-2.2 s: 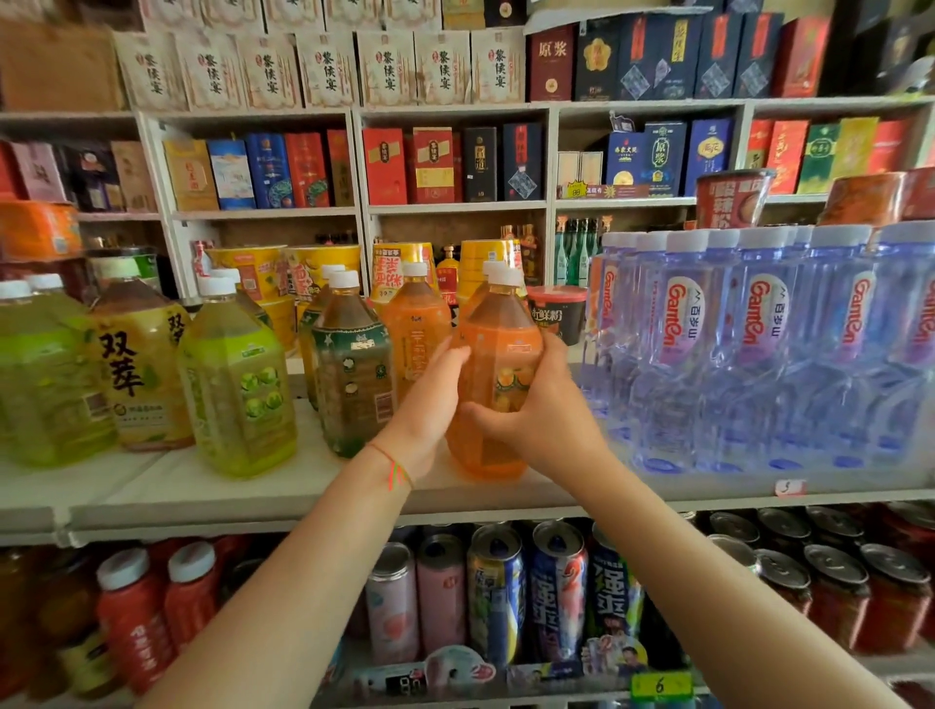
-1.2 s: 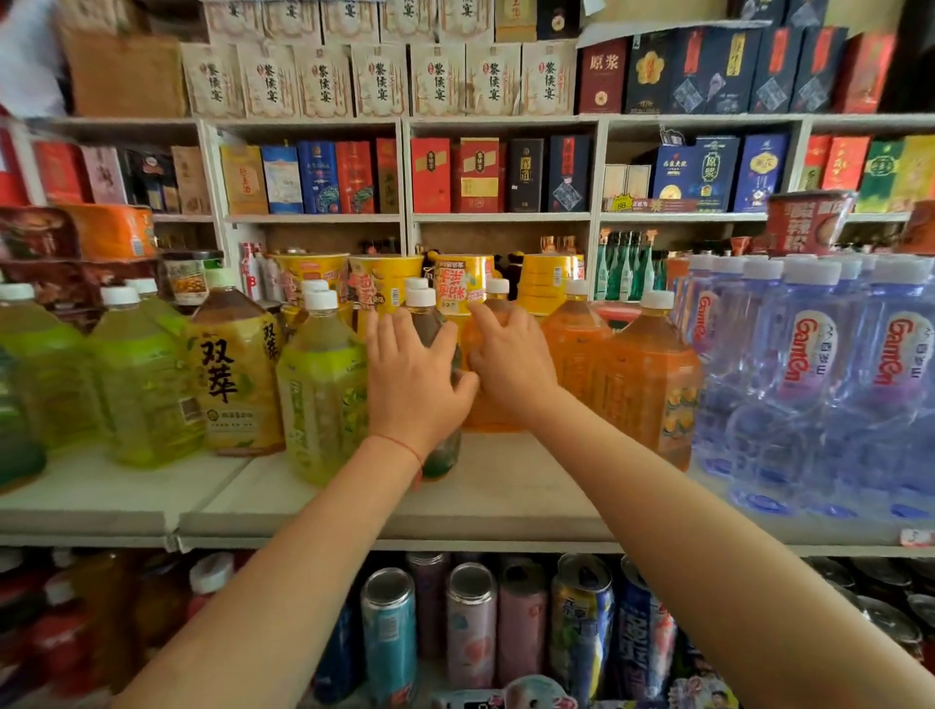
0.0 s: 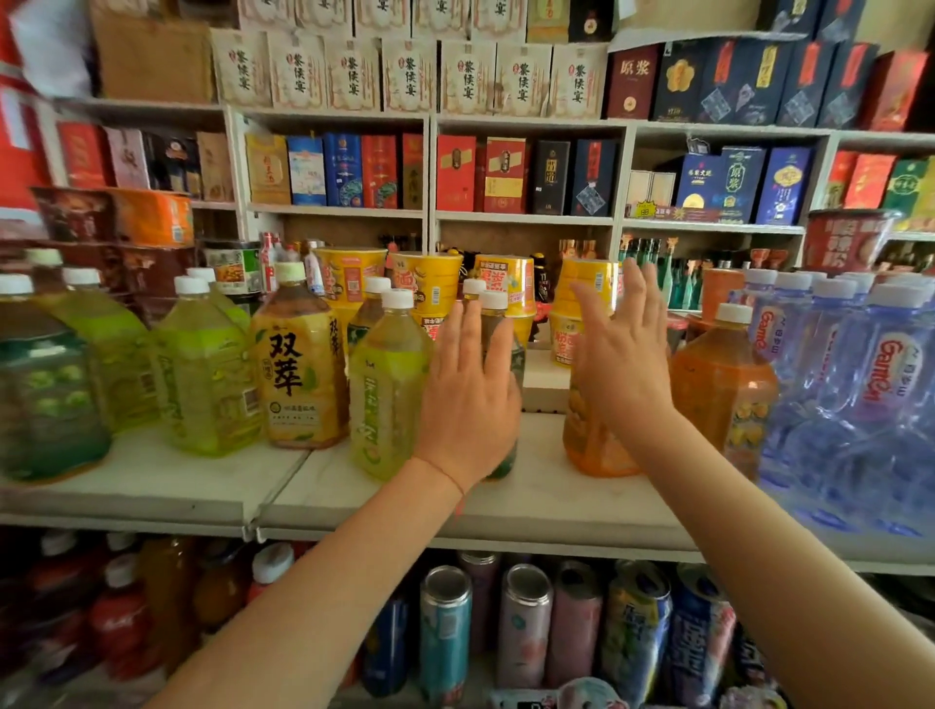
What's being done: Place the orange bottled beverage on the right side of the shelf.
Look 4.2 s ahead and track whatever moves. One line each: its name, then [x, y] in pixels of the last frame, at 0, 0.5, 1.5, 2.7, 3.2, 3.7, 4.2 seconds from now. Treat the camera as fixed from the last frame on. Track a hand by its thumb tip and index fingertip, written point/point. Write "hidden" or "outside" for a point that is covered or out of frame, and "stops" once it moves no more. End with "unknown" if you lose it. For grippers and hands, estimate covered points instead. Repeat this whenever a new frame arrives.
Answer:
orange drink bottle: [602, 398] [619, 380] stops
dark green label tea bottle: [494, 387] [485, 390] [439, 386] [446, 379] stops
lime green tea bottle: [392, 392] [404, 396] [285, 404] [226, 392] stops
dark green label tea bottle: [41, 387] [41, 387] [41, 387] [41, 387] [81, 385] [88, 385] [100, 387]
left hand: [508, 365]/[504, 314] [440, 381]/[377, 313] [315, 382]/[252, 296] [119, 359]/[113, 326] outside [2, 353]/outside outside
right hand: [589, 334]/[580, 277] [442, 372]/[506, 311] [415, 363]/[443, 302] [247, 373]/[250, 357] outside/[80, 326] outside/[85, 327] outside/[116, 341]

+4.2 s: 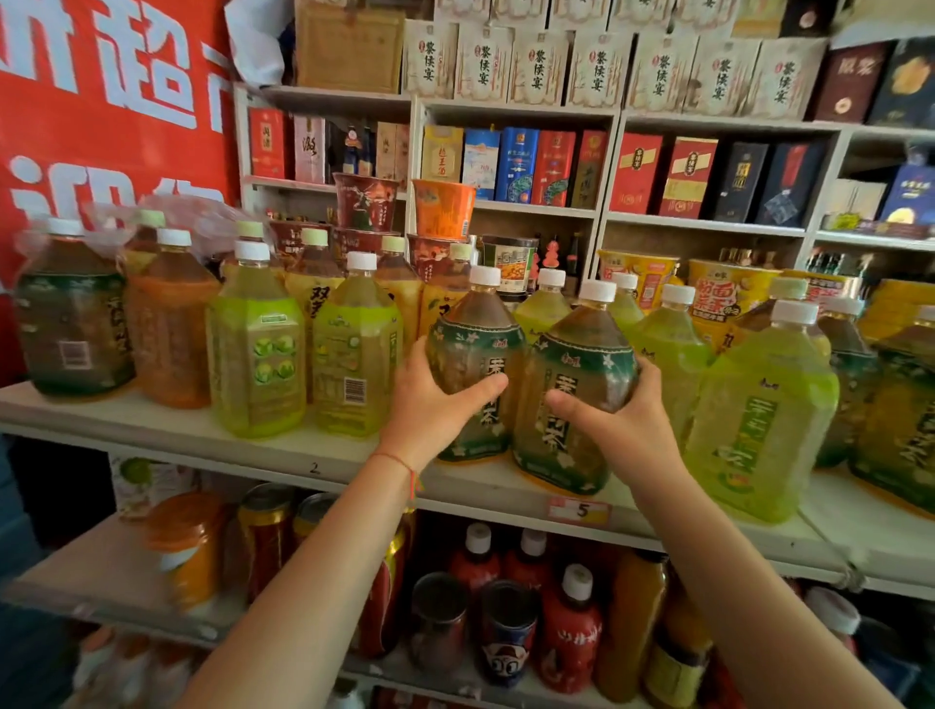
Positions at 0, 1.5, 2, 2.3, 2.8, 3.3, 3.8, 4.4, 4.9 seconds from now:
lime green tea bottle: [763, 417] [763, 417] [763, 417] [763, 417] [764, 412] [733, 415] [582, 390] [541, 372] [585, 390]
dark green label tea bottle: [579, 395] outside outside outside outside stops
dark green label tea bottle: [476, 368] outside [913, 429] [906, 428] [906, 439] stops
lime green tea bottle: [669, 365] [669, 365] [669, 365] [669, 365] [669, 365] [669, 365] [628, 368] [621, 372] [671, 381]
left hand: [502, 375]/[447, 337] outside outside/[874, 394] outside/[845, 389] [851, 391]/[737, 335] [823, 393]/[734, 326] [645, 376]/[563, 310] [596, 351]/[510, 306] [629, 349]/[568, 319]
right hand: [545, 394]/[616, 350] outside outside outside outside [822, 377]/[757, 401] [660, 384]/[654, 365] [585, 384]/[676, 336] [659, 387]/[730, 333]

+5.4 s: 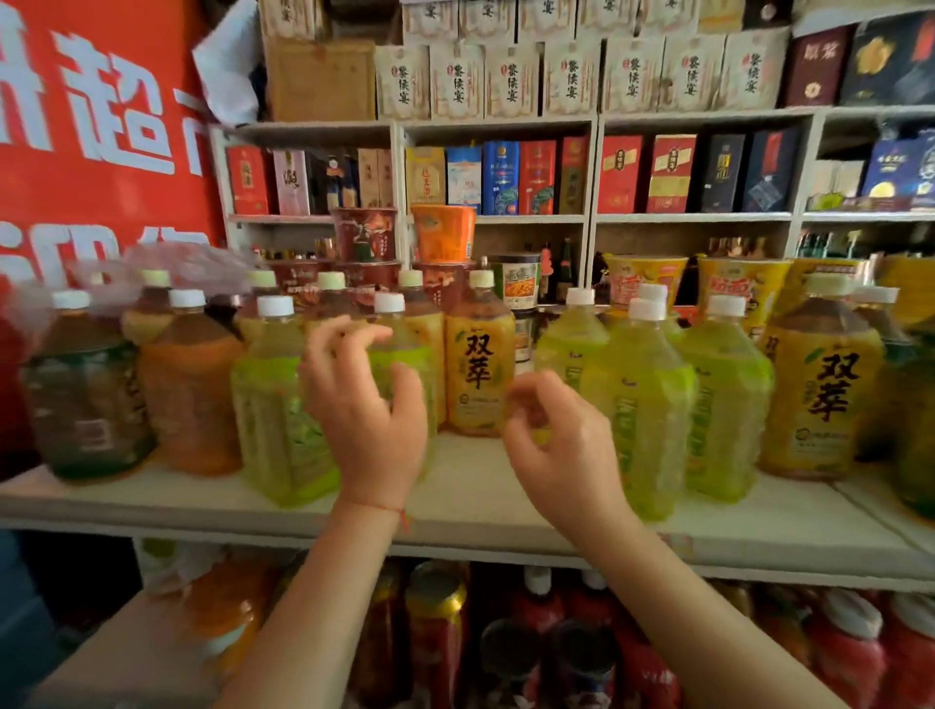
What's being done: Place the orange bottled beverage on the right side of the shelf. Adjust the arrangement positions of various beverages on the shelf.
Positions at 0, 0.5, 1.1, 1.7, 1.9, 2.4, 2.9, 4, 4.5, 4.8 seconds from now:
lime green tea bottle: [285, 409] [290, 397] [429, 405] [473, 401] stops
lime green tea bottle: [394, 383] [390, 395] [513, 393] [552, 384] [552, 384] [552, 384] [552, 384] [552, 384] hidden hidden
dark green label tea bottle: [85, 395] [85, 395] [85, 395] [85, 395] [85, 395] [92, 387] [131, 401] [314, 397] stops
orange drink bottle: [193, 390] [193, 390] [193, 390] [193, 390] [193, 390] [200, 390] [240, 399] [376, 405] stops
yellow label tea bottle: hidden [155, 341] [155, 341] [155, 341] [155, 341] [155, 341] [155, 341] [152, 347] [178, 355] [168, 352]
yellow label tea bottle: hidden [268, 345] [268, 345] [268, 345] [268, 345] [268, 345] [268, 345] [268, 345] [256, 361] [199, 360]
left hand: [394, 367]/[386, 339] [300, 351]/[263, 324] [434, 350]/[412, 328] [435, 357]/[447, 340] [323, 373]/[335, 361] [106, 352]/[43, 321] [143, 367]/[108, 323] [154, 346]/[119, 313] [179, 353]/[161, 304] [168, 345]/[164, 300]
right hand: [511, 409]/[507, 393] [314, 382]/[405, 325] [470, 374]/[545, 317] [462, 371]/[489, 331] [383, 390]/[384, 358] [153, 379]/[239, 325] [186, 377]/[275, 332] [171, 409]/[191, 362] [221, 323]/[284, 300] [157, 343]/[209, 299]

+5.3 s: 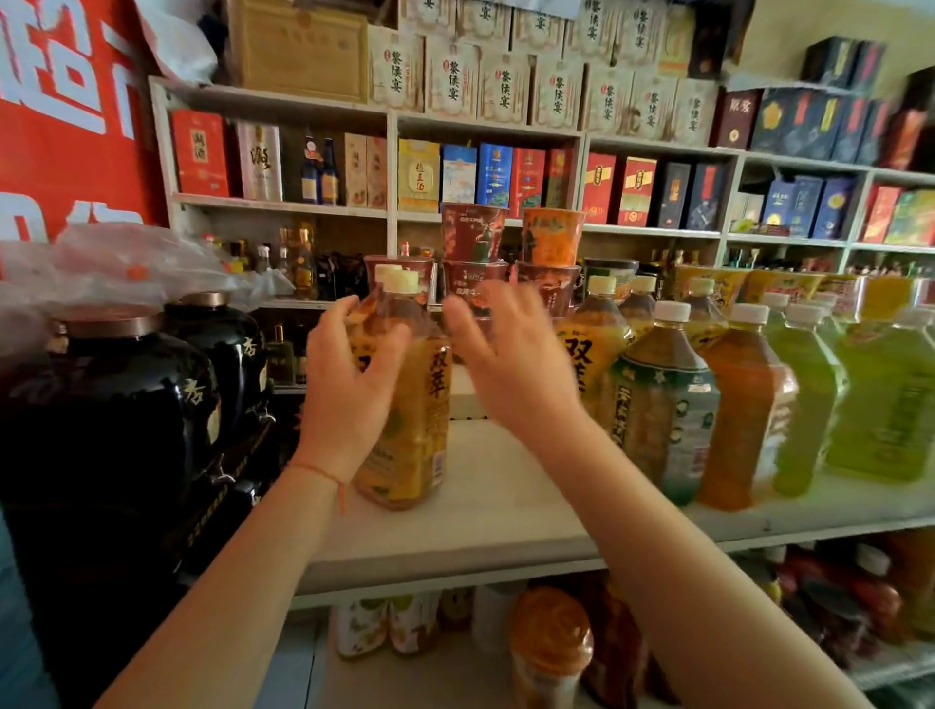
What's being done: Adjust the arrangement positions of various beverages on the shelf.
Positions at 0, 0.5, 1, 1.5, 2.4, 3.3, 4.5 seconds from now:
dark green label tea bottle: [662, 406] [628, 414] [564, 416] [554, 420] [663, 365] [616, 388] [590, 412]
orange drink bottle: [745, 409] [745, 409] [745, 409] [745, 409] [745, 409] [745, 411] [665, 400]
yellow label tea bottle: [410, 355] [434, 341] stops
yellow label tea bottle: [399, 395] [409, 392] [409, 392] [409, 392] [425, 394] [405, 393] [405, 393]
yellow label tea bottle: [595, 358] [595, 358] [594, 373] [566, 378] [601, 383] [518, 371] [518, 371]
left hand: [406, 321]/[368, 298] [629, 391]/[579, 299] [614, 389]/[539, 318] [590, 390]/[529, 316] [480, 345]/[456, 330] [648, 370]/[581, 318] [590, 320]/[576, 339]
right hand: [450, 299]/[474, 293] [614, 311]/[628, 309] [579, 359]/[631, 340] [550, 367]/[579, 351] [566, 357]/[618, 340] [718, 351]/[752, 313] [641, 348]/[651, 340]

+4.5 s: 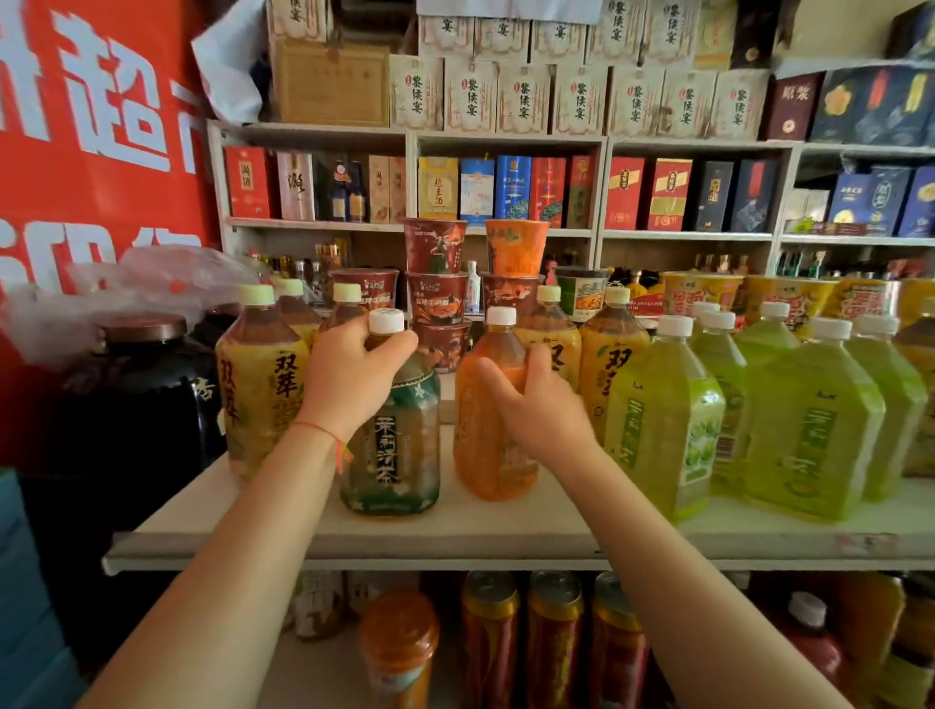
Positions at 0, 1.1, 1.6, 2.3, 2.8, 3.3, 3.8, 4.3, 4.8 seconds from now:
lime green tea bottle: [665, 421] [665, 421] [665, 421] [665, 421] [665, 421] [665, 421] [665, 421] [700, 428] [746, 429]
dark green label tea bottle: [390, 417] [440, 420] [440, 419] [498, 418] [536, 416] [536, 416] [536, 416] [579, 413] [568, 408]
orange drink bottle: [497, 409] [561, 354] stops
yellow label tea bottle: [548, 351] [528, 373] [541, 369] [605, 330] [433, 375] [334, 405] [327, 410] stops
left hand: [416, 329]/[410, 347] [456, 334]/[456, 346] [456, 368]/[428, 355] [475, 341]/[521, 368] [333, 350]/[335, 344] [261, 392]/[269, 341] [537, 379]/[497, 332] [608, 377]/[538, 358] [609, 393]/[539, 314]
right hand: [481, 357]/[525, 350] [500, 372]/[567, 356] [516, 363]/[566, 352] [593, 314]/[636, 309] [404, 375]/[455, 352] [304, 415]/[360, 376] [622, 361]/[657, 330] [661, 422]/[722, 352] [708, 427]/[746, 344]

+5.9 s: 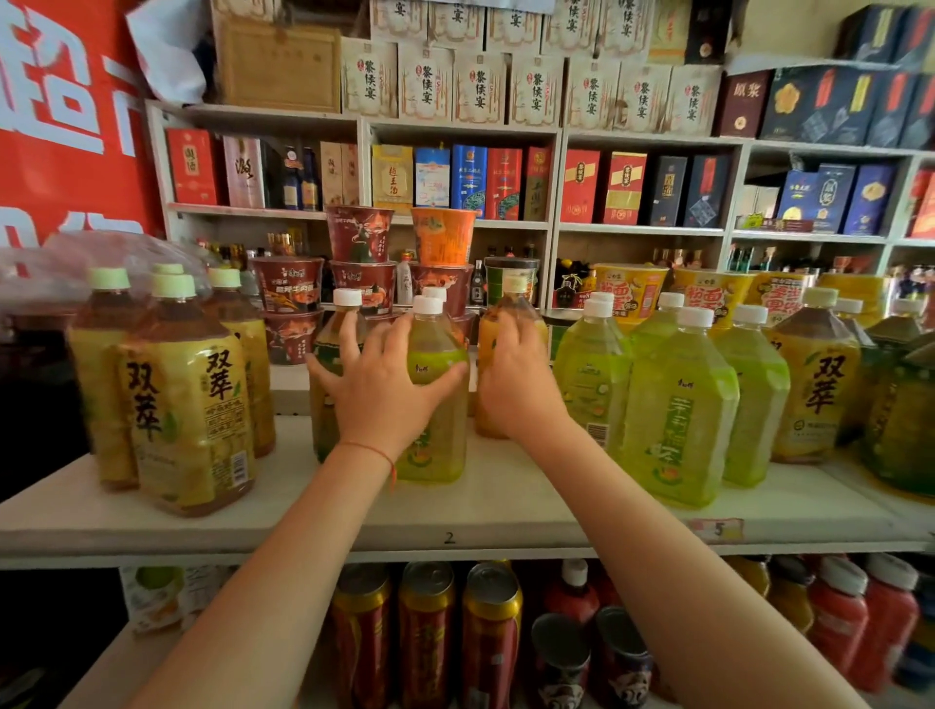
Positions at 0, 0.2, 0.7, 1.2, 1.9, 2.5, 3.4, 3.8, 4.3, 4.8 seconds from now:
lime green tea bottle: [428, 392] [430, 391] [426, 393] [420, 390] [421, 412] [421, 412] [421, 412] [523, 410] [616, 425] [610, 436]
dark green label tea bottle: [345, 383] [345, 383] [345, 383] [345, 383] [382, 381] [353, 386] [353, 386] [441, 390] [566, 404] [599, 410]
yellow label tea bottle: [187, 398] [187, 398] [187, 398] [187, 398] [187, 398] [207, 391] [184, 400] stops
yellow label tea bottle: [510, 358] [511, 360] [500, 366] [502, 367] [507, 355] [340, 374] [310, 362] stops
left hand: [461, 358]/[407, 312] [461, 356]/[407, 321] [457, 357]/[405, 318] [458, 357]/[406, 319] [394, 317]/[365, 327] [248, 375]/[209, 318] [388, 381]/[371, 342] [482, 343]/[415, 329] [529, 351]/[436, 337] [546, 371]/[478, 335]
right hand: [489, 367]/[501, 312] [491, 334]/[534, 291] [463, 336]/[515, 298] [475, 359]/[507, 300] [481, 290]/[535, 222] [293, 335]/[354, 274] [440, 328]/[458, 292] [483, 357]/[495, 328] [552, 366]/[555, 338] [579, 366]/[585, 330]

